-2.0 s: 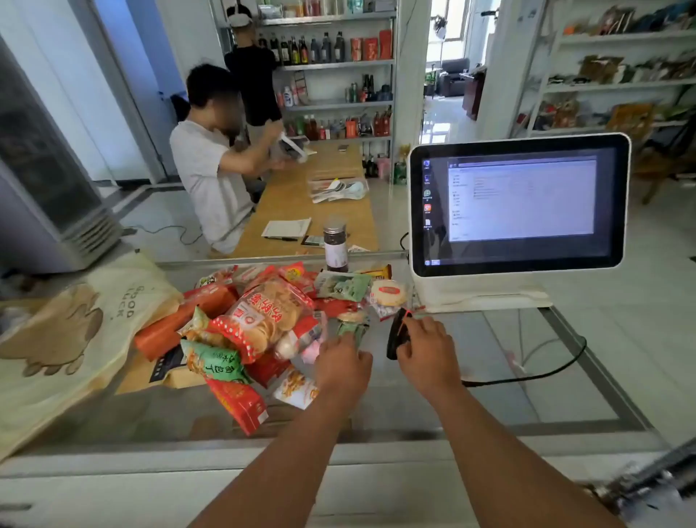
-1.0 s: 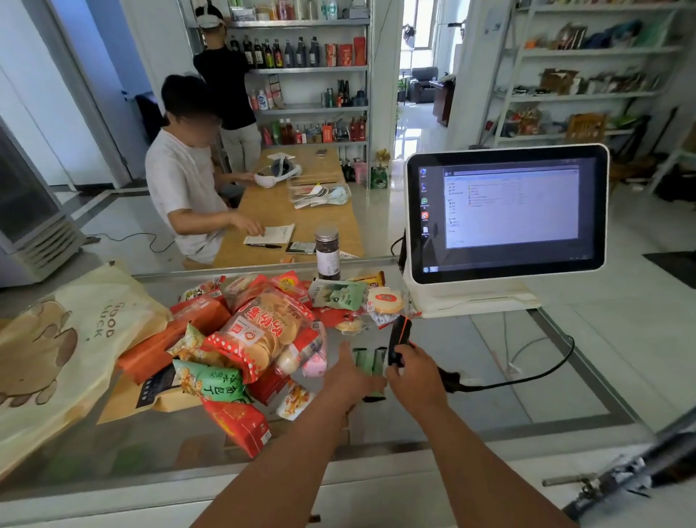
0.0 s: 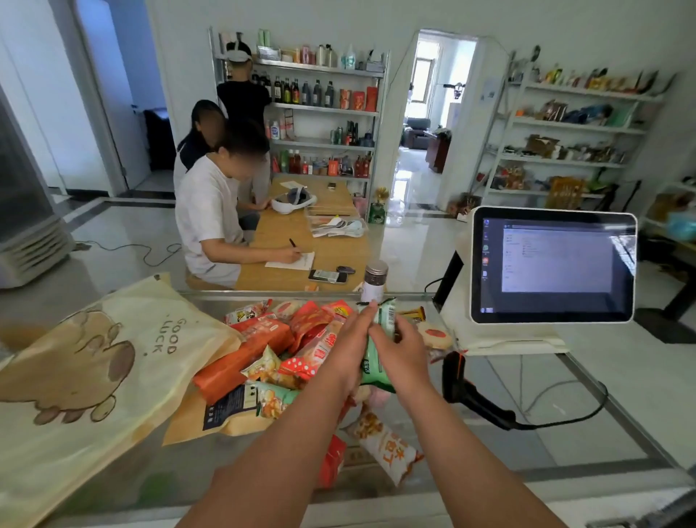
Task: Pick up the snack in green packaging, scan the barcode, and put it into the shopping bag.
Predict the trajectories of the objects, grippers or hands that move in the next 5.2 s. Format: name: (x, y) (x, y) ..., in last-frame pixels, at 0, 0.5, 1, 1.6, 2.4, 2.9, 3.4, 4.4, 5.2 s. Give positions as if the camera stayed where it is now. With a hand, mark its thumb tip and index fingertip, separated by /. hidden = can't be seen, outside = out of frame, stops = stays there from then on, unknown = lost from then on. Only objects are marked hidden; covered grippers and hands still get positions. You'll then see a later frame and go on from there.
green snack packet: (378, 348) (420, 383) (448, 397) (434, 414) (436, 422) (436, 421) (434, 422) (432, 421) (428, 369)
black barcode scanner: (465, 390) (465, 390) (465, 390) (468, 386) (506, 386) (517, 399) (530, 394) (527, 393) (525, 422)
left hand: (381, 303)/(389, 312) (433, 333)/(434, 348) (463, 351)/(466, 364) (437, 375)/(442, 398) (445, 373)/(447, 404) (444, 375)/(446, 403) (442, 376)/(444, 401) (440, 378)/(446, 401) (434, 304)/(419, 327)
right hand: (372, 319)/(372, 320) (434, 333)/(440, 359) (469, 350)/(464, 361) (465, 410)/(466, 379) (499, 404)/(500, 387) (511, 420)/(503, 395) (521, 414)/(511, 387) (513, 413)/(508, 390) (454, 351)/(434, 335)

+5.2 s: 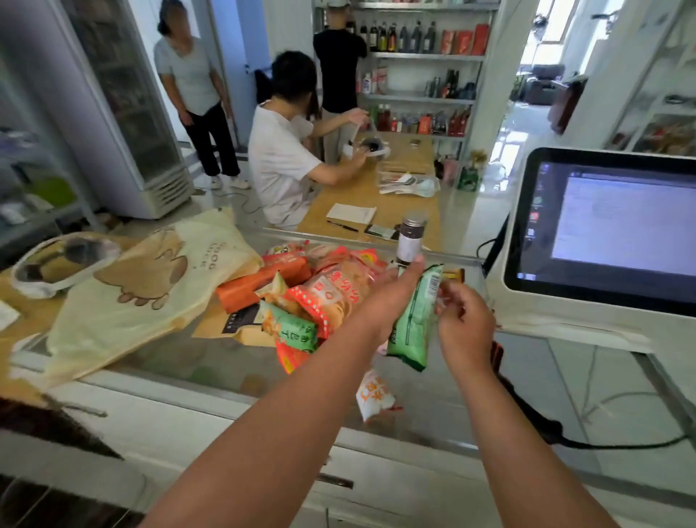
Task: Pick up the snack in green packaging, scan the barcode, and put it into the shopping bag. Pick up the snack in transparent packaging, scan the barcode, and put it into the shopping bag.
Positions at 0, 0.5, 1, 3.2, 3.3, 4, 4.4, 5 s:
green snack packet: (416, 318) (72, 311) outside (153, 245) (153, 250) (156, 283) hidden hidden
cream cartoon shopping bag: (147, 288) (147, 288) (147, 288) (161, 265) (167, 256) (257, 250) (246, 260) (232, 273)
left hand: (428, 247)/(422, 276) (35, 265)/(80, 274) outside outside/(37, 211) outside/(31, 202) (81, 222)/(98, 217) unknown
right hand: (451, 306)/(434, 286) (41, 314)/(40, 294) outside (153, 224)/(168, 224) unknown

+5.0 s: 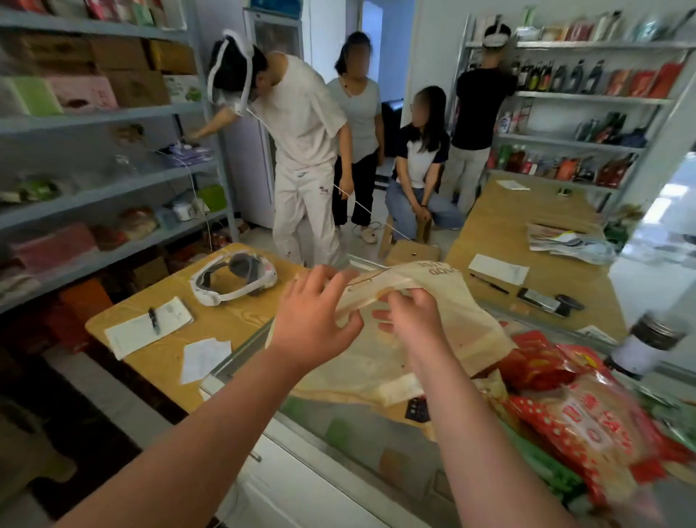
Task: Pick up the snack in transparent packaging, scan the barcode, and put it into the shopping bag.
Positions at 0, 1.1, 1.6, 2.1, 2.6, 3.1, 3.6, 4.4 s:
cream cartoon shopping bag: (397, 332) (373, 317) stops
left hand: (356, 309)/(350, 276) outside outside outside outside outside outside outside
right hand: (392, 297)/(382, 288) outside outside outside outside outside outside outside

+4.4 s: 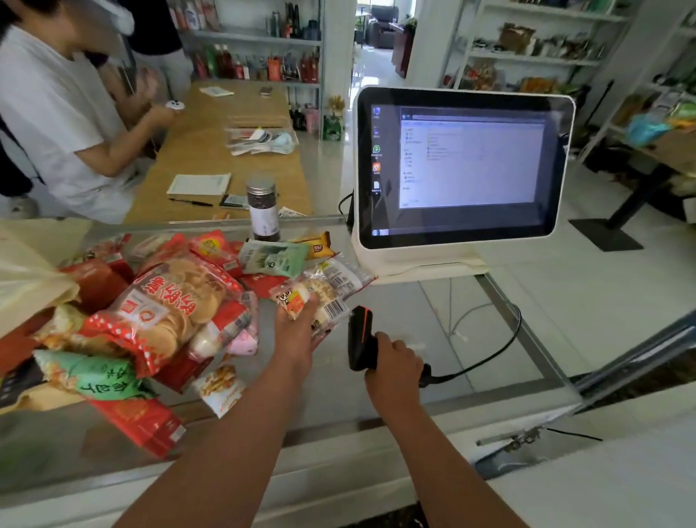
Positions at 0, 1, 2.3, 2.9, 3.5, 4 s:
round cake in transparent wrapper: (313, 299) (306, 308) (307, 309) (309, 296) outside outside
cream cartoon shopping bag: (30, 274) (30, 274) (30, 274) (30, 274) (30, 274) outside
left hand: (317, 295)/(307, 291) (302, 305)/(296, 296) (303, 304)/(296, 295) (301, 284)/(294, 273) outside outside
right hand: (375, 370)/(376, 338) (368, 350)/(377, 351) (370, 360)/(377, 346) (362, 327)/(366, 305) outside outside

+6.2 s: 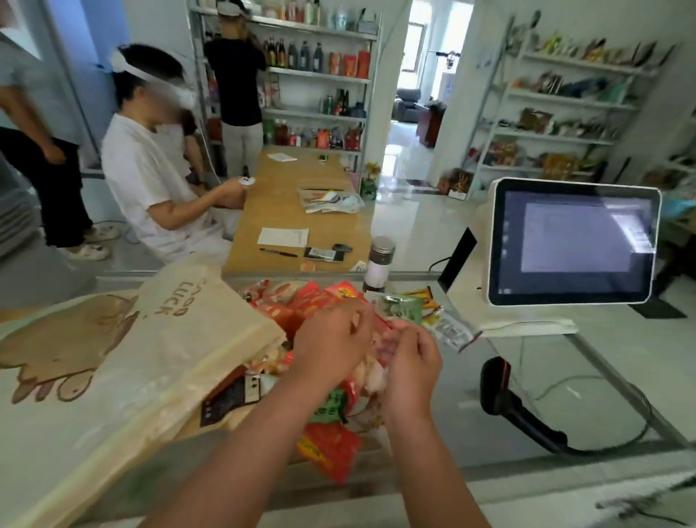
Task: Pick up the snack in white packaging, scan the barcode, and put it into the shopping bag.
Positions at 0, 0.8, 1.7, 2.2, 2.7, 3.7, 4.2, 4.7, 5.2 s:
white snack packet: (449, 329) (436, 324) (446, 312) (463, 319) (464, 340) (454, 352) (446, 353) (450, 347) (450, 347)
black barcode scanner: (510, 403) (510, 403) (510, 403) (510, 403) (510, 403) (499, 393) (542, 376) (557, 366) (562, 367)
left hand: (368, 308)/(371, 314) (421, 319)/(425, 327) (450, 302)/(447, 306) (471, 307)/(474, 304) (471, 322)/(467, 319) (478, 343)/(470, 338) (471, 343)/(449, 336) (473, 338)/(457, 331) (472, 338)/(452, 331)
right hand: (402, 331)/(388, 323) (444, 344)/(456, 312) (456, 331)/(487, 289) (482, 346)/(475, 344) (495, 374)/(494, 372) (501, 423)/(510, 388) (546, 396)/(555, 392) (558, 385)/(565, 377) (562, 386)/(568, 377)

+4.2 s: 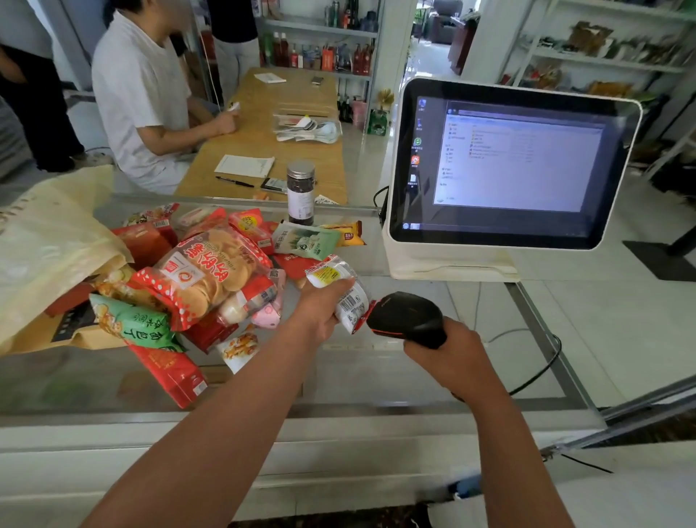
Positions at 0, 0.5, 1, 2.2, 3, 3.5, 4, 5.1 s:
white snack packet: (343, 292) (349, 285) (351, 287) (353, 286) (350, 285) (352, 283) (352, 290) (238, 269)
black barcode scanner: (410, 320) (417, 310) (419, 312) (424, 312) (421, 309) (422, 305) (416, 317) (364, 373)
left hand: (355, 281)/(342, 272) (361, 276)/(349, 268) (362, 276)/(348, 268) (359, 277)/(346, 267) (359, 275)/(342, 265) (360, 275)/(342, 263) (361, 283)/(346, 270) (250, 260)/(266, 258)
right hand: (406, 341)/(413, 338) (412, 329)/(417, 321) (413, 331)/(418, 322) (422, 333)/(425, 324) (422, 330)/(424, 324) (422, 327)/(424, 317) (411, 338)/(414, 323) (211, 294)/(254, 242)

